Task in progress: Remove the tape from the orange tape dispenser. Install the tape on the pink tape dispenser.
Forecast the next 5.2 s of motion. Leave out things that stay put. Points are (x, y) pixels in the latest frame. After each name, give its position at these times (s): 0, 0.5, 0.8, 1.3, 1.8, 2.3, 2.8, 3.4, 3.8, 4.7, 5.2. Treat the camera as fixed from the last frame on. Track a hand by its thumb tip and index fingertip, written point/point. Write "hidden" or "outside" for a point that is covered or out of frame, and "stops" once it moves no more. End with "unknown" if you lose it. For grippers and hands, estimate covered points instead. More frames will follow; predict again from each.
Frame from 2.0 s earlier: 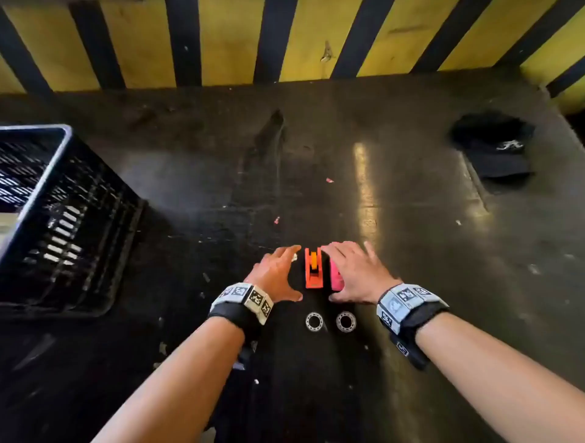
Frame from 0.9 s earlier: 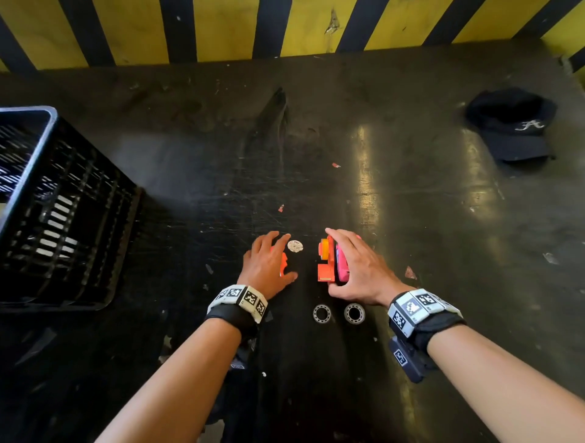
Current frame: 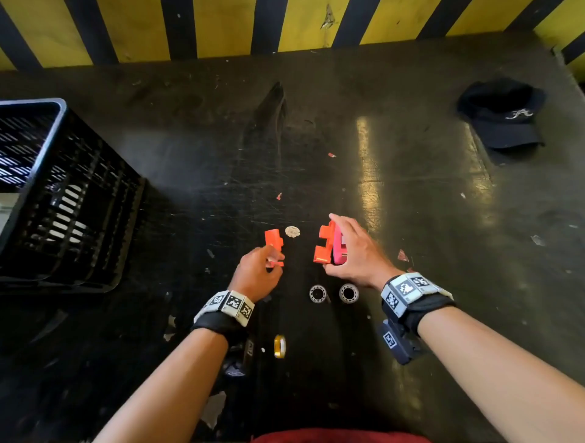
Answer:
orange tape dispenser body: (325, 244) (328, 255) (344, 259) (349, 267) (344, 261) (328, 260) (326, 260) (324, 260) (326, 260) (325, 254) (328, 249)
orange dispenser side cover: (273, 241) (273, 241) (273, 241) (273, 241) (273, 241) (273, 241) (273, 241) (273, 241) (274, 242) (277, 243) (309, 234)
yellow tape roll: (280, 346) (280, 346) (320, 365) (281, 302) (277, 298) stops
clear tape roll: (317, 294) (317, 294) (317, 294) (317, 294) (316, 290) (317, 244) (321, 242) (323, 244) (323, 245) (325, 238) (326, 233)
left hand: (278, 265)/(284, 257) (292, 343)/(296, 325) (323, 388)/(333, 349) (287, 303)/(287, 287) (320, 298)/(322, 279) (316, 250)/(315, 233) (320, 245)/(319, 236) (321, 252)/(318, 235) (320, 245)/(322, 232) (285, 269)/(279, 224) (314, 255)/(308, 216)
right hand: (326, 267)/(332, 216) (329, 280)/(336, 228) (343, 285)/(353, 230) (351, 293)/(356, 238) (346, 289)/(347, 233) (330, 282)/(332, 231) (330, 284)/(329, 235) (326, 283)/(327, 231) (324, 281)/(324, 234) (326, 274)/(330, 229) (329, 267)/(327, 226)

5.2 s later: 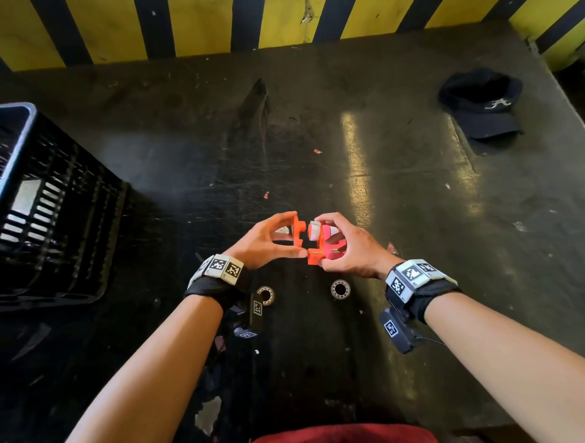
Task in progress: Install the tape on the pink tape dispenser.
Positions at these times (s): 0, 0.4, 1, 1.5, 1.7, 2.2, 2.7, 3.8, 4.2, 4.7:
orange tape dispenser body: (317, 247) (319, 249) (325, 251) (326, 250) (324, 253) (322, 252) (325, 250) (324, 253) (314, 237) (307, 238)
orange dispenser side cover: (298, 232) (302, 236) (307, 240) (313, 242) (313, 249) (312, 249) hidden (311, 249) (304, 233) (298, 236)
clear tape roll: (314, 230) (317, 232) (319, 234) (320, 235) (315, 235) (316, 235) (321, 237) (319, 245) (312, 229) (306, 233)
left hand: (304, 253)/(295, 215) (309, 260)/(302, 218) (316, 266)/(308, 221) (319, 268)/(311, 222) (321, 241)/(320, 215) (317, 233)/(317, 223) (324, 247)/(324, 247) (319, 276)/(318, 221) (311, 262)/(302, 198) (305, 261)/(295, 206)
right hand: (319, 265)/(316, 224) (321, 266)/(318, 225) (325, 265)/(321, 226) (326, 267)/(322, 226) (325, 269)/(318, 225) (325, 271)/(324, 224) (327, 269)/(327, 225) (325, 278)/(323, 228) (314, 266)/(316, 216) (309, 260)/(310, 217)

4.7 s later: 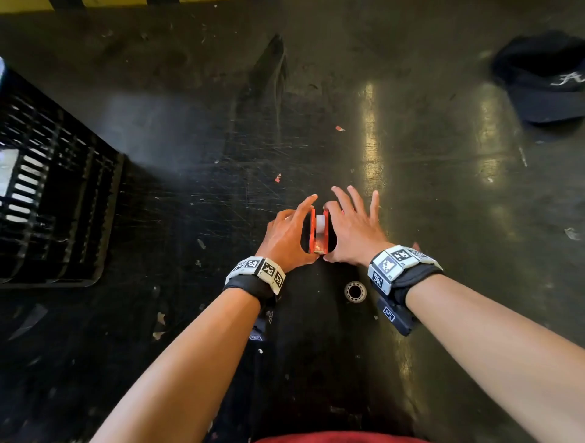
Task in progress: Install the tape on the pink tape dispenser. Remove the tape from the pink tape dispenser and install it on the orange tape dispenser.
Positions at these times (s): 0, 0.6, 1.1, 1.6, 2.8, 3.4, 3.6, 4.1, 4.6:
orange tape dispenser body: (322, 234) (328, 230) (333, 237) (338, 245) stops
orange dispenser side cover: (312, 231) (318, 228) hidden hidden (327, 242) stops
pink tape dispenser: (360, 245) (356, 235) (364, 234) stops
clear tape roll: (355, 292) (355, 292) (355, 292) (355, 292) (355, 292) (360, 281) (356, 270) (356, 269) (360, 266)
clear tape roll: hidden (353, 228) (359, 227) (341, 219) (316, 295) stops
clear plastic tape spindle: hidden hidden hidden hidden (360, 266) (393, 279) (381, 276) (362, 266) (367, 267)
left hand: (318, 259)/(311, 195) (328, 248)/(317, 181) (361, 240)/(361, 211) (343, 229)/(342, 205) (324, 303)/(319, 272) (367, 289)/(362, 273) (360, 271)/(356, 257) (358, 272)/(358, 257) (360, 287)/(363, 255)
right hand: (323, 257)/(327, 207) (355, 265)/(357, 205) (353, 261)/(363, 204) (358, 258)/(363, 201) (364, 267)/(370, 266) (398, 281)/(402, 281) (387, 280)/(387, 279) (363, 269)/(363, 264) (363, 269)/(364, 268)

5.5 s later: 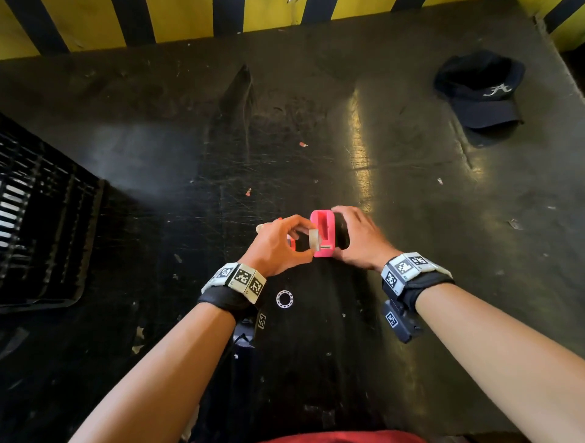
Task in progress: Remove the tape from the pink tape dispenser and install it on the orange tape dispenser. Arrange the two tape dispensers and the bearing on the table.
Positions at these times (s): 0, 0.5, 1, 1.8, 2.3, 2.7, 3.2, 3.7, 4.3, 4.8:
pink tape dispenser: (323, 233) (322, 235) (326, 238) (322, 246) (319, 245) (319, 246) (318, 245) (327, 237) (319, 236) (319, 236)
clear tape roll: (314, 240) (319, 224) (323, 230) (321, 238) (320, 235) (319, 238) (318, 236) (328, 231) (325, 231) (323, 232)
left hand: (314, 255)/(313, 230) (319, 237)/(319, 213) (325, 247)/(323, 217) (325, 255)/(323, 226) (322, 244)/(314, 225) (318, 238)/(317, 236) (315, 262)/(315, 257) (266, 241)/(282, 242) (261, 296)/(258, 267) (245, 312)/(252, 288)
right hand: (328, 253)/(333, 214) (323, 264)/(321, 208) (324, 268)/(329, 207) (317, 276)/(323, 218) (319, 274)/(323, 227) (318, 276)/(321, 227) (313, 271)/(320, 227) (329, 265)/(330, 209) (305, 273)/(312, 232) (286, 314)/(278, 297)

